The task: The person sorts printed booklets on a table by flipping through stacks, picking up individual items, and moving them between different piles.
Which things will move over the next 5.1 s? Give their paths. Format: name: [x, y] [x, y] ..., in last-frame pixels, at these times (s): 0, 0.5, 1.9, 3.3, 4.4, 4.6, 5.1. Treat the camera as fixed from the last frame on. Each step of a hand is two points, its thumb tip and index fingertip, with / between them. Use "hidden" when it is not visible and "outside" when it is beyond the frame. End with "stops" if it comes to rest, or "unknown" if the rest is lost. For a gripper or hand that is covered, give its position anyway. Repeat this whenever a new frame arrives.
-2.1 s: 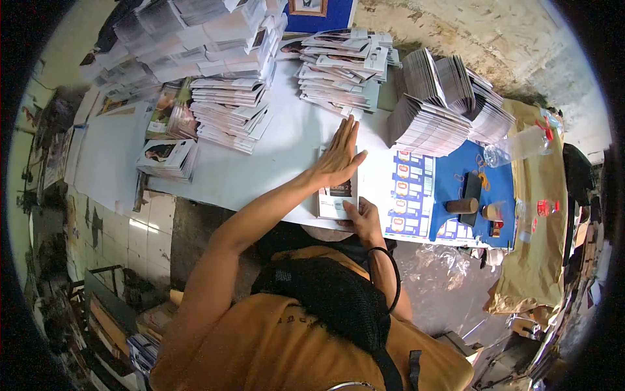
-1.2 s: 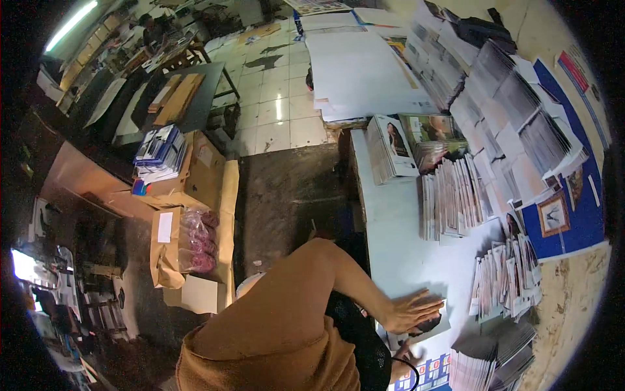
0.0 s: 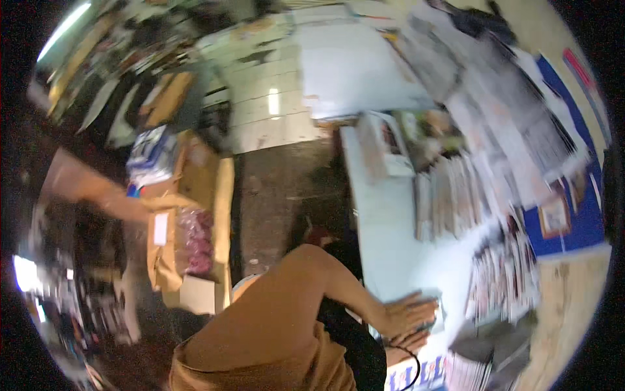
stack of folded white booklets with a woman on the cover: [420, 321] [417, 319] [428, 318] [381, 146] [385, 142] stops
left hand: [417, 328]/[438, 312] [413, 316]/[439, 305] [412, 312]/[431, 288] [377, 102]/[377, 107] [492, 251]/[486, 261] [510, 248]/[495, 258] [525, 236]/[510, 249]
right hand: [410, 328]/[432, 326] [426, 334]/[421, 329] [418, 325]/[424, 320] [427, 338]/[433, 334] [433, 314]/[436, 313] stops

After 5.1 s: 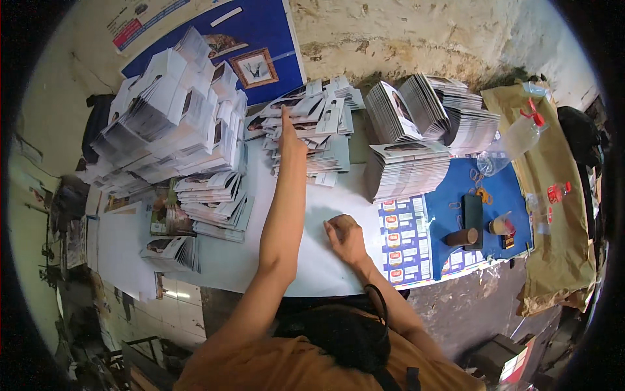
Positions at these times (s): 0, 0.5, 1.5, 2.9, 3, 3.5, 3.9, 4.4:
stack of folded white booklets with a woman on the cover: [314, 119] [305, 136] [298, 252] [294, 237] [294, 236] [275, 239] [283, 227] [324, 239]
left hand: [280, 105]/[299, 117] [277, 128]/[273, 126] [297, 255]/[289, 245] [294, 224]/[263, 206] [312, 233]/[267, 201] [295, 255]/[264, 213] [285, 234]/[261, 206] [321, 269]/[288, 218]
right hand: [328, 223]/[331, 223] [331, 213]/[331, 212] [329, 234]/[312, 223] [307, 216]/[315, 206] [332, 216]/[321, 210] [286, 259]/[280, 214] [327, 199]/[327, 175] [337, 251]/[333, 230]

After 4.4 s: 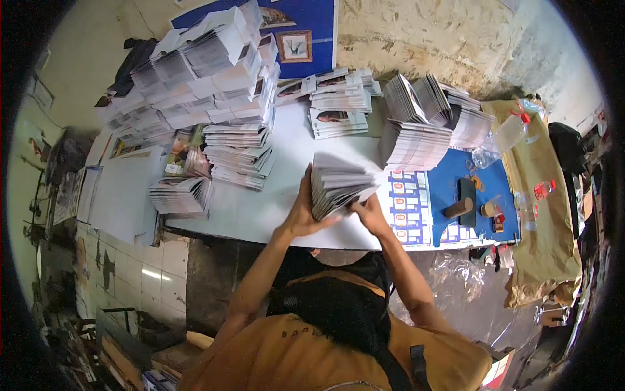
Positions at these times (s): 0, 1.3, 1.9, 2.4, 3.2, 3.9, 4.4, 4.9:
stack of folded white booklets with a woman on the cover: [342, 188] [332, 189] [323, 190] [328, 190] [331, 190] [322, 183] [326, 188] [321, 189]
left hand: [337, 216]/[312, 165] [334, 204]/[326, 170] [336, 216]/[325, 165] [337, 212]/[325, 163] [330, 195]/[322, 173] [324, 204]/[323, 197] [326, 199]/[323, 172] [318, 198]/[318, 177]
right hand: [350, 204]/[347, 185] [378, 190]/[385, 168] [334, 217]/[339, 179] [388, 162]/[362, 155] [340, 200]/[358, 170] [332, 205]/[349, 176] [359, 208]/[370, 187] [347, 212]/[367, 169]

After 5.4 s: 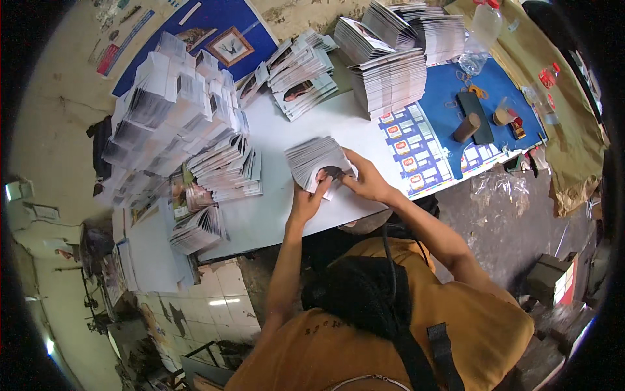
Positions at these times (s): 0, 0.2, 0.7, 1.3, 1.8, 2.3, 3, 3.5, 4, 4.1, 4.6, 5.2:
stack of folded white booklets with a woman on the cover: [318, 163] [316, 162] [316, 159] [316, 168] [312, 172] [311, 176] [321, 172] [309, 151] [339, 170] [339, 167] stops
left hand: [328, 177]/[324, 171] [330, 180]/[326, 173] [318, 180]/[306, 167] [319, 185]/[306, 159] [320, 181]/[300, 152] [314, 174]/[307, 163] [320, 179]/[308, 160] [289, 149]/[292, 153] [330, 117]/[308, 95] [341, 115]/[318, 94] [330, 125]/[305, 112] [343, 145]/[313, 129]
right hand: [342, 175]/[335, 142] [342, 181]/[339, 145] [338, 177]/[341, 147] [338, 190]/[332, 148] [325, 174]/[313, 149] [320, 169]/[318, 159] [339, 172]/[333, 156] [326, 170]/[324, 156] [349, 180]/[350, 181] [353, 180]/[354, 179] [356, 179]/[357, 179] [357, 178]/[358, 177]

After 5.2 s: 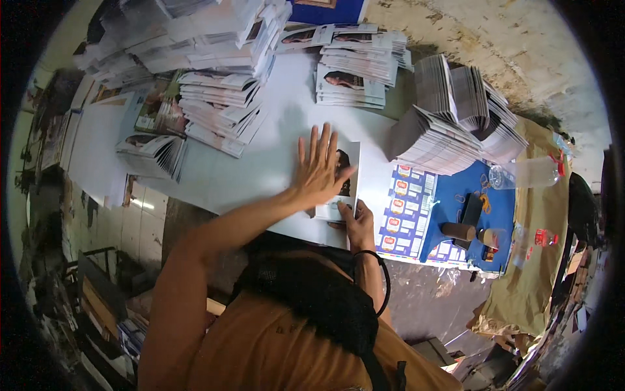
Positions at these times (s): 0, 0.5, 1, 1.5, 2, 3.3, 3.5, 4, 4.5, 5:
stack of folded white booklets with a woman on the cover: [335, 181] [336, 178] [332, 178] [331, 170] [333, 176] [322, 169] [319, 175] [327, 172] [335, 170] [317, 172]
left hand: [350, 163]/[333, 127] [341, 183]/[332, 149] [340, 185]/[328, 155] [332, 186]/[329, 151] [336, 180]/[332, 150] [307, 195]/[314, 184] [317, 188]/[320, 165] [315, 198]/[307, 163] [321, 189]/[314, 166] [312, 181]/[308, 159]
right hand: [340, 201]/[341, 199] [343, 200]/[343, 198] [321, 152]/[338, 122] [319, 181]/[341, 146] [376, 177]/[377, 175] [335, 201]/[357, 165] [338, 198]/[342, 172] [344, 200]/[352, 172] [341, 199]/[356, 176] [357, 206]/[381, 183]

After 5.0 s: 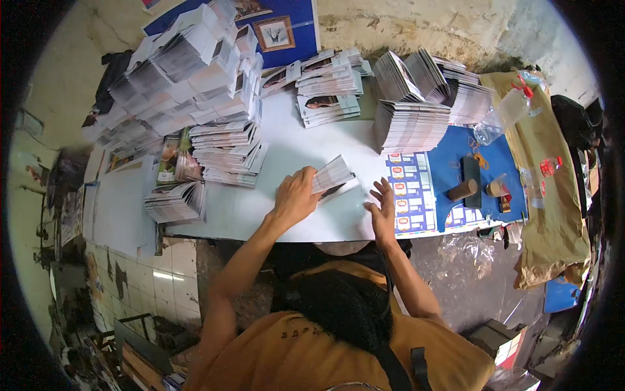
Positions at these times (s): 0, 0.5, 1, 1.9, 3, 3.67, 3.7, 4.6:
stack of folded white booklets with a woman on the cover: [324, 181] [332, 182] [340, 179] [321, 183] [232, 196] [247, 219] [249, 216] [310, 166]
left hand: [322, 190]/[313, 172] [325, 203]/[316, 183] [331, 205]/[309, 180] [310, 191]/[309, 177] [226, 211]/[212, 205] [250, 225]/[243, 215] [243, 228]/[239, 217] [302, 165]/[299, 152]
right hand: [367, 202]/[381, 177] [343, 205]/[343, 184] [347, 204]/[346, 194] [385, 206]/[382, 199] [374, 215]/[377, 211] [375, 217]/[377, 214] [371, 218]/[373, 215] [341, 217]/[335, 190]

